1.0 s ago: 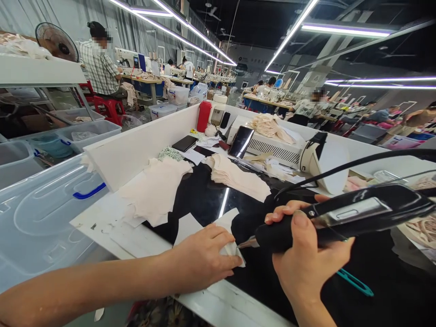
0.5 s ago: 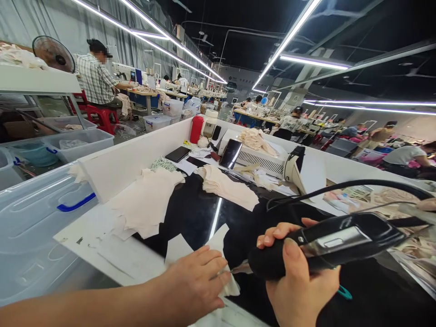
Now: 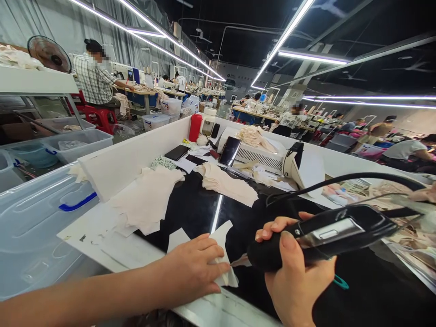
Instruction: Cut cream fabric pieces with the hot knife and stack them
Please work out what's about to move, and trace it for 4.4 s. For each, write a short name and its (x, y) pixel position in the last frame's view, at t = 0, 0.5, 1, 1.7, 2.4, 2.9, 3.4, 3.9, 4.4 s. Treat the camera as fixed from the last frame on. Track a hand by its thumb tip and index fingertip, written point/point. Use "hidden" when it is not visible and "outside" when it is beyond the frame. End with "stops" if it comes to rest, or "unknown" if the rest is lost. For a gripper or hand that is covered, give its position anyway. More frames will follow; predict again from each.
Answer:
black corded hot knife: (320, 238) (318, 236) (317, 230) (312, 220) (313, 226) (311, 228) (303, 222) (292, 211) (287, 204)
cream fabric piece: (214, 253) (215, 253) (214, 251) (216, 254) (203, 284) (201, 282) (204, 282) stops
left hand: (222, 295)/(229, 268) (219, 292)/(230, 269) (219, 290)/(228, 269) (221, 291)/(229, 270) (221, 256)/(228, 255) (217, 257)/(223, 255) (217, 266)/(223, 258) stops
right hand: (279, 225)/(302, 217) (278, 224)/(303, 215) (280, 218)/(305, 212) (275, 208)/(299, 205) (274, 217)/(297, 210) (274, 218)/(298, 212) (272, 211)/(298, 205) (265, 204)/(290, 199) (261, 196)/(286, 192)

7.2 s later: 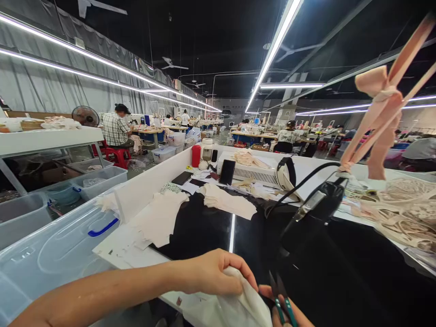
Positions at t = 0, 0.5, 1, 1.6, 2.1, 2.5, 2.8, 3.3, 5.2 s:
teal thread snips: hidden hidden (264, 291) (274, 297) (259, 294) (245, 293) (244, 294) (244, 292) (311, 271)
cream fabric piece: (235, 304) (227, 306) (224, 293) (214, 288) (211, 289) (210, 293) (210, 293) (210, 294) (208, 234)
left hand: (240, 297)/(252, 291) (235, 296)/(247, 298) (239, 282)/(241, 289) (243, 294)/(233, 290) (239, 296)/(236, 294) (237, 299)/(236, 298) (236, 299)/(236, 298) (236, 298)/(235, 299) (215, 212)/(208, 215)

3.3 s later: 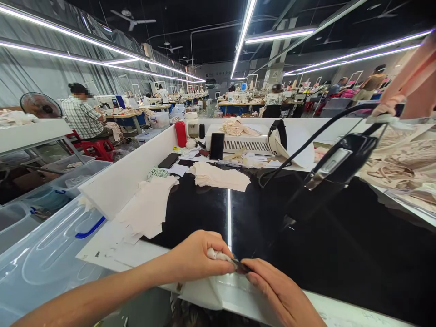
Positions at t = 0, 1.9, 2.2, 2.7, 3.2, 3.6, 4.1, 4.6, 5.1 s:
teal thread snips: (243, 267) (314, 233) stops
cream fabric piece: (204, 289) (199, 225) (209, 155) (211, 175) (208, 175) (215, 177) stops
cream fabric piece: (149, 204) (149, 204) (149, 204) (149, 204) (149, 204) (149, 204) (138, 213) (184, 237) (199, 242)
left hand: (236, 272)/(235, 271) (204, 193)/(198, 197) (205, 144)/(205, 147) (201, 176)/(205, 177) (194, 168)/(198, 170) (165, 184)/(162, 180) (167, 180)/(166, 186) (211, 217)/(206, 225) (219, 233)/(212, 235)
right hand: (247, 269)/(234, 267) (225, 230)/(234, 240) (236, 158)/(235, 160) (234, 179)/(228, 180) (243, 188)/(231, 180) (223, 214)/(212, 211) (215, 222)/(208, 218) (213, 212)/(212, 219) (219, 212)/(222, 220)

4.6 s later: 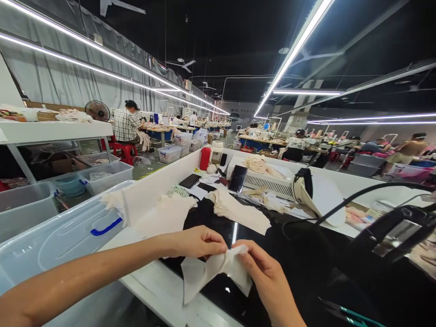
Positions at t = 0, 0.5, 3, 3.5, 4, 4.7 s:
black corded hot knife: (385, 250) (385, 250) (385, 250) (385, 250) (435, 278) (337, 237)
cream fabric piece: (215, 268) (237, 279) (239, 287) (235, 286) (233, 290) (225, 289)
left hand: (234, 253)/(224, 260) (246, 275)/(231, 275) (249, 293)/(252, 291) (250, 291)/(251, 292) (250, 298)/(256, 308) (259, 302)/(252, 314)
right hand: (236, 248)/(231, 255) (248, 251)/(244, 261) unknown

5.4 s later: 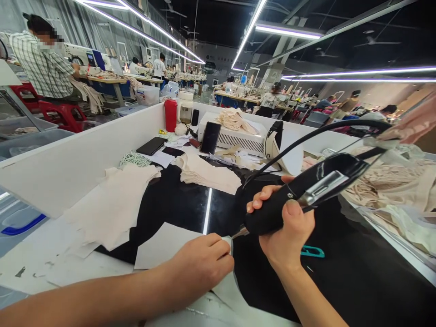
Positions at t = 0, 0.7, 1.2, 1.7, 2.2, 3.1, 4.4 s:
black corded hot knife: (305, 193) (304, 194) (304, 196) (304, 196) (303, 195) (294, 193) (350, 235)
cream fabric piece: (191, 257) (183, 258) (183, 258) (183, 258) (183, 257) (185, 257) (180, 240)
left hand: (218, 258)/(219, 272) (224, 261)/(223, 267) (222, 262)/(227, 259) (222, 259)/(226, 257) (221, 259)/(227, 258) (221, 258)/(225, 262) (226, 251)/(228, 246)
right hand: (284, 196)/(284, 190) (275, 198)/(280, 183) (276, 198)/(280, 183) (274, 198)/(278, 186) (279, 196)/(281, 186) (267, 195)/(275, 188) (312, 226)/(317, 204)

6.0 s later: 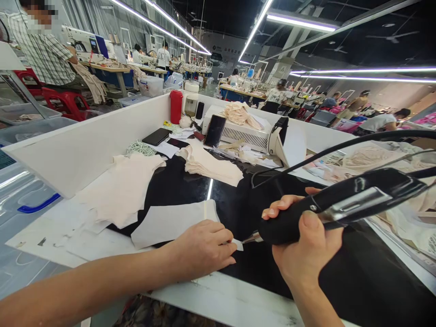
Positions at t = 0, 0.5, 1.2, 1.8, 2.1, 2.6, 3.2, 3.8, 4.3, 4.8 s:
black corded hot knife: (332, 207) (337, 215) (343, 220) (318, 200) (315, 198) (331, 203) (324, 208) (342, 215) (334, 205) (322, 190)
cream fabric piece: (183, 224) (183, 225) (190, 227) (190, 228) (190, 228) (188, 227) (187, 227) (188, 227) (199, 224) (196, 241)
left hand: (234, 261)/(230, 251) (235, 259)/(231, 251) (231, 256)/(223, 253) (232, 255)/(224, 252) (232, 255)/(224, 252) (231, 254)/(221, 253) (231, 252)/(223, 252) (230, 253)/(222, 253) (224, 228)/(224, 230) (209, 238)/(210, 243)
right hand: (298, 203)/(308, 192) (303, 212)/(310, 198) (309, 217)/(318, 199) (285, 197)/(298, 187) (286, 198)/(299, 187) (294, 201)/(310, 191) (291, 205)/(299, 194) (306, 212)/(313, 197) (301, 204)/(311, 194) (297, 185)/(301, 189)

